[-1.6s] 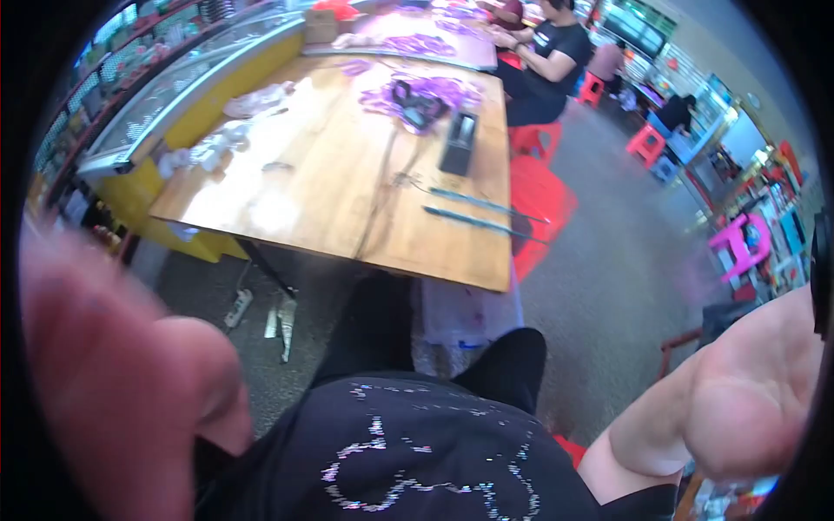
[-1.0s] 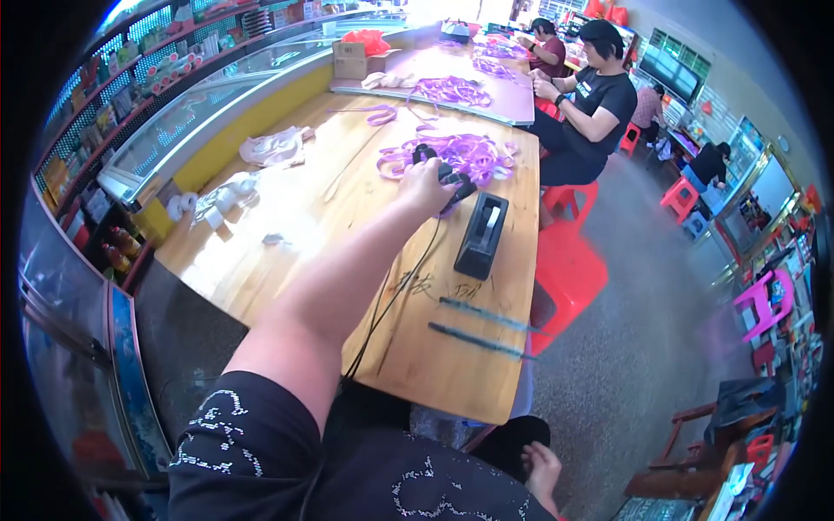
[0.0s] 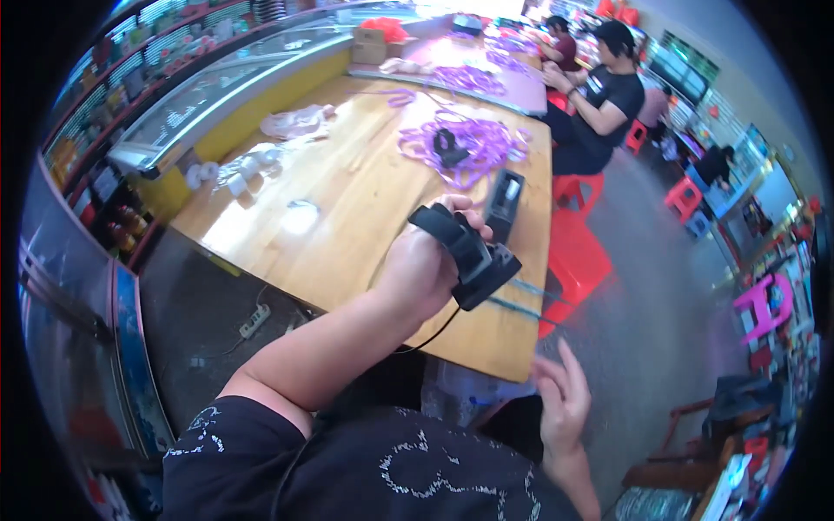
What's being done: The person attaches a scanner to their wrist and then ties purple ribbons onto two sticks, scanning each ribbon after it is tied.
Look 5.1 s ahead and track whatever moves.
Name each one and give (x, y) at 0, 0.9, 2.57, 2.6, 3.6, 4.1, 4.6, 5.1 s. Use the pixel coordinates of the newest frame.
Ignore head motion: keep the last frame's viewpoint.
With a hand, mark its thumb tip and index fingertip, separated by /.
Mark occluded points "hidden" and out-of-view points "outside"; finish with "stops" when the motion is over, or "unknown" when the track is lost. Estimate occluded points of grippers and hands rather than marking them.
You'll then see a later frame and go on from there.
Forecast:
black wrist scanner with strap: (477, 264) (575, 346) (540, 370) (540, 370) (552, 359) (552, 363) (556, 372) (555, 389)
left hand: (446, 201)/(464, 204) (559, 359)/(564, 324) (538, 382)/(573, 345) (537, 381)/(572, 345) (555, 351)/(558, 356) (559, 363)/(552, 357) (563, 381)/(549, 375) (559, 394)/(548, 391)
right hand: (545, 382)/(560, 346) (592, 365)/(557, 347) (518, 421)/(507, 401) (519, 421)/(508, 401) (553, 402)/(604, 361) (553, 397)/(595, 355) (574, 380)/(604, 344) (590, 364)/(631, 341)

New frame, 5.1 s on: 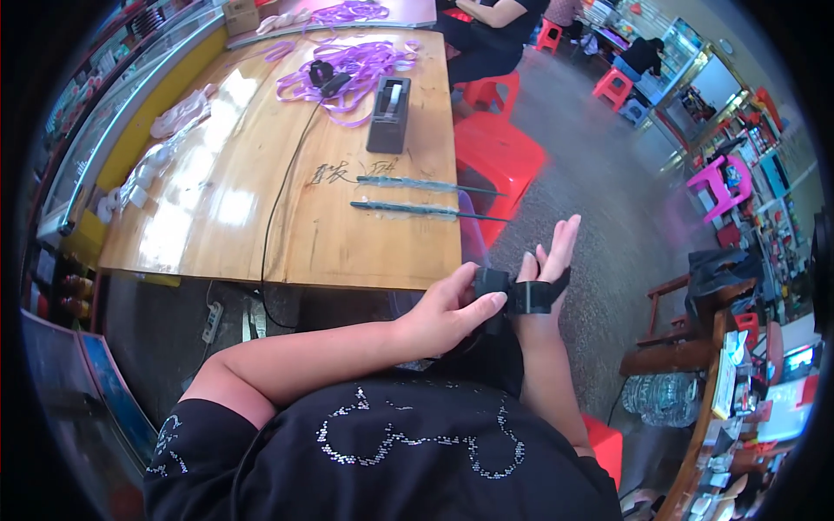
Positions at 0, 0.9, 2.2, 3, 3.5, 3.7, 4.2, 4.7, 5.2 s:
black wrist scanner with strap: (500, 292) (566, 310) (576, 325) (581, 354) (573, 349) (576, 342) (538, 374) (538, 368) (537, 380)
black wrist scanner with strap: (328, 78) (328, 78) (328, 78) (328, 78) (328, 78) (328, 78) (328, 84) (316, 55) (356, 104)
left hand: (500, 296)/(489, 296) (493, 322)/(495, 306) (559, 350)/(557, 323) (555, 370)/(552, 365) (552, 352)/(557, 340) (514, 245)/(522, 224) (316, 73)/(311, 82) (304, 47)/(303, 51) (317, 64)/(343, 60)
right hand: (531, 255)/(573, 220) (563, 207)/(577, 165) (539, 235)/(550, 209) (575, 240)/(573, 210) (594, 241)/(614, 212) (606, 262)/(616, 238) (537, 310)/(538, 295) (533, 303)/(533, 290) (526, 310)/(521, 294)

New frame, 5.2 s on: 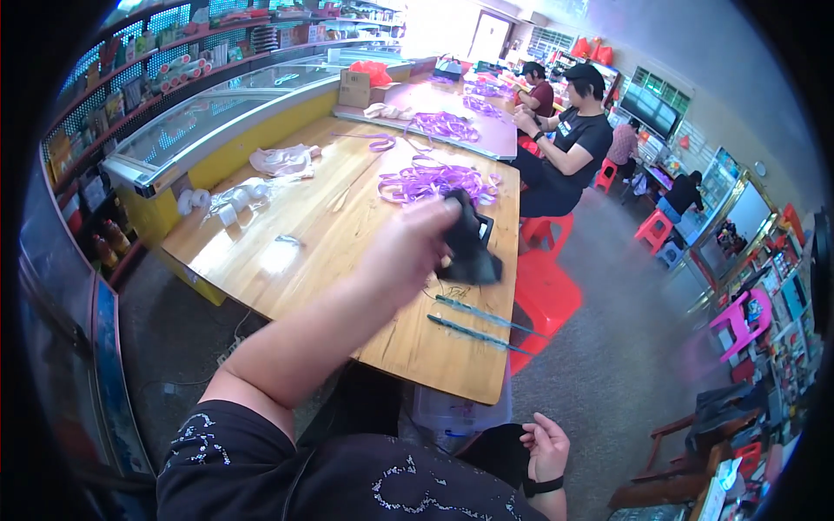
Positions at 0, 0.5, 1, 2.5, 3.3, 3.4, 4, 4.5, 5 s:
black wrist scanner with strap: (536, 487) (543, 517) (530, 513) outside (538, 519) outside outside outside outside
black wrist scanner with strap: (469, 247) (498, 397) (514, 424) (512, 463) (543, 445) (536, 446) (519, 421) (497, 406) (483, 363)
left hand: (453, 208)/(469, 208) (499, 446)/(516, 437) (501, 473)/(517, 452) (521, 449)/(501, 459) (525, 450)/(522, 446) (521, 463)/(526, 454) (542, 419)/(558, 398) (558, 356)/(548, 324) (562, 285)/(580, 275)
right hand: (539, 429)/(538, 416) (545, 453)/(548, 431) (518, 447)/(524, 441) (506, 469)/(494, 476) (556, 444)/(539, 446) (554, 446)/(541, 448) (495, 461)/(505, 464) (484, 470)/(482, 466) (524, 428)/(523, 414)

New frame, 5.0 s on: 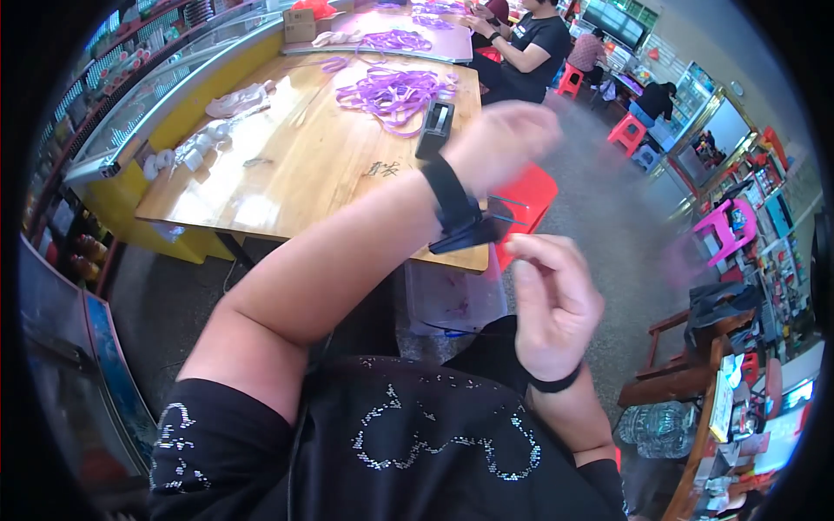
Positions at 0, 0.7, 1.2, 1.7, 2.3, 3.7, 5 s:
black wrist scanner with strap: (550, 382) (506, 365) (544, 375) (544, 365) (583, 325) (558, 265) (522, 304)
black wrist scanner with strap: (461, 219) (447, 249) (365, 172) (345, 92) (444, 174) (441, 283) (449, 246)
purple ribbon: hidden hidden hidden (383, 47) (566, 140) (532, 227) (503, 235)
left hand: (526, 128)/(544, 120) (499, 132)/(501, 131) (393, 142)/(394, 126) (373, 29)/(374, 34) (613, 111)/(616, 124) (523, 257)/(520, 253) (507, 205)/(507, 204)
right hand: (516, 265)/(511, 247) (449, 271)/(443, 266) (523, 307)/(521, 293) (521, 304)/(516, 292) (583, 257)/(585, 220) (546, 216)/(540, 221) (504, 245)/(485, 245)

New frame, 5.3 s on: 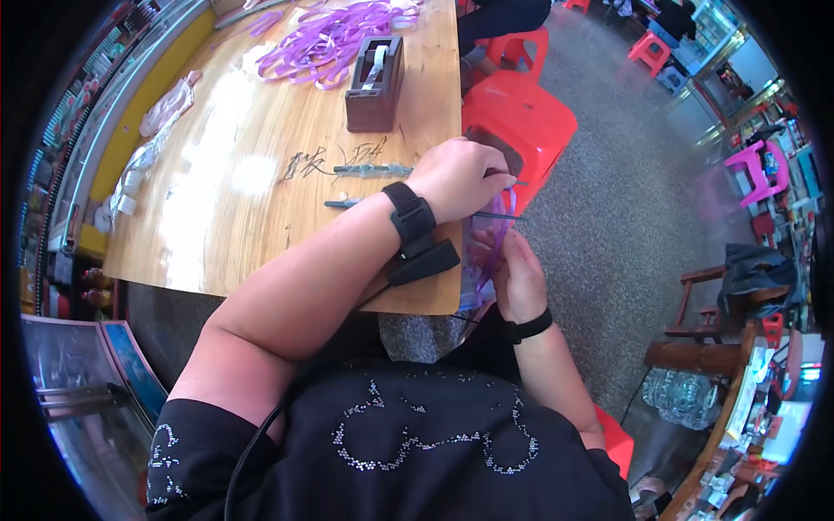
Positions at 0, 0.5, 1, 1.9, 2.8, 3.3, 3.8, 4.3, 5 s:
black wrist scanner with strap: (523, 328) (519, 323) (517, 302) (505, 305) (514, 329) (517, 339) (538, 364) (579, 337) (568, 275)
black wrist scanner with strap: (420, 247) (425, 245) (427, 245) (429, 243) (435, 242) (435, 241) (415, 254) (431, 254) (460, 224)
purple ribbon: (499, 234) (494, 224) (503, 205) (503, 203) (501, 223) (504, 240) (531, 243) (601, 186) (536, 153)
left hand: (505, 179)/(499, 175) (502, 181)/(501, 175) (499, 179)/(499, 177) (498, 176)/(492, 183) (500, 174)/(494, 181) (496, 176)/(495, 176) (497, 228)/(513, 217) (525, 220)/(528, 214) (541, 145)/(542, 143)
right hand: (512, 234)/(488, 227) (502, 229)/(484, 225) (499, 216)/(503, 200) (506, 217)/(498, 218) (508, 229)/(496, 232) (509, 235)/(497, 244) (547, 243)/(530, 260) (679, 227)/(647, 180) (534, 165)/(528, 168)

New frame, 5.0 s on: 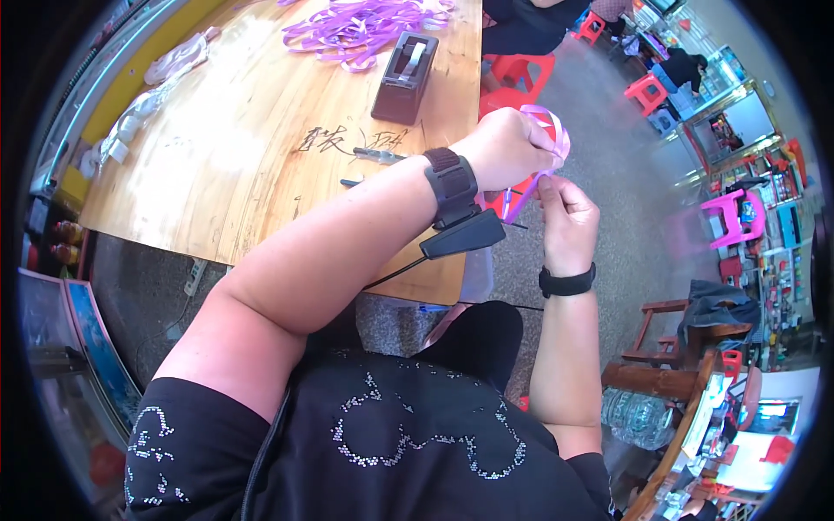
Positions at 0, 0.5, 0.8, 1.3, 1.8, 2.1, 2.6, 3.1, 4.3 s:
black wrist scanner with strap: (556, 281) (548, 263) (547, 271) (560, 271) (568, 243) (573, 259) (538, 312) (539, 325) (534, 227)
black wrist scanner with strap: (461, 223) (454, 228) (458, 228) (452, 228) (438, 229) (437, 233) (443, 244) (446, 236) (432, 223)
purple ribbon: (542, 169) (540, 180) (538, 182) (542, 181) (549, 160) (522, 179) (551, 201) (547, 227) (509, 179)
left hand: (548, 162)/(548, 162) (556, 162)/(553, 161) (559, 161)/(555, 158) (555, 142)/(549, 143) (532, 203)/(527, 202) (527, 193)/(517, 192) (546, 217)/(534, 218) (561, 211)/(556, 220) (498, 169)/(503, 164)
right hand: (540, 179)/(533, 181) (552, 171)/(546, 165) (554, 172)/(546, 165) (554, 168)/(545, 164) (566, 142)/(558, 138) (560, 167)/(551, 165) (519, 226)/(520, 223) (517, 242)/(513, 238) (514, 151)/(510, 153)

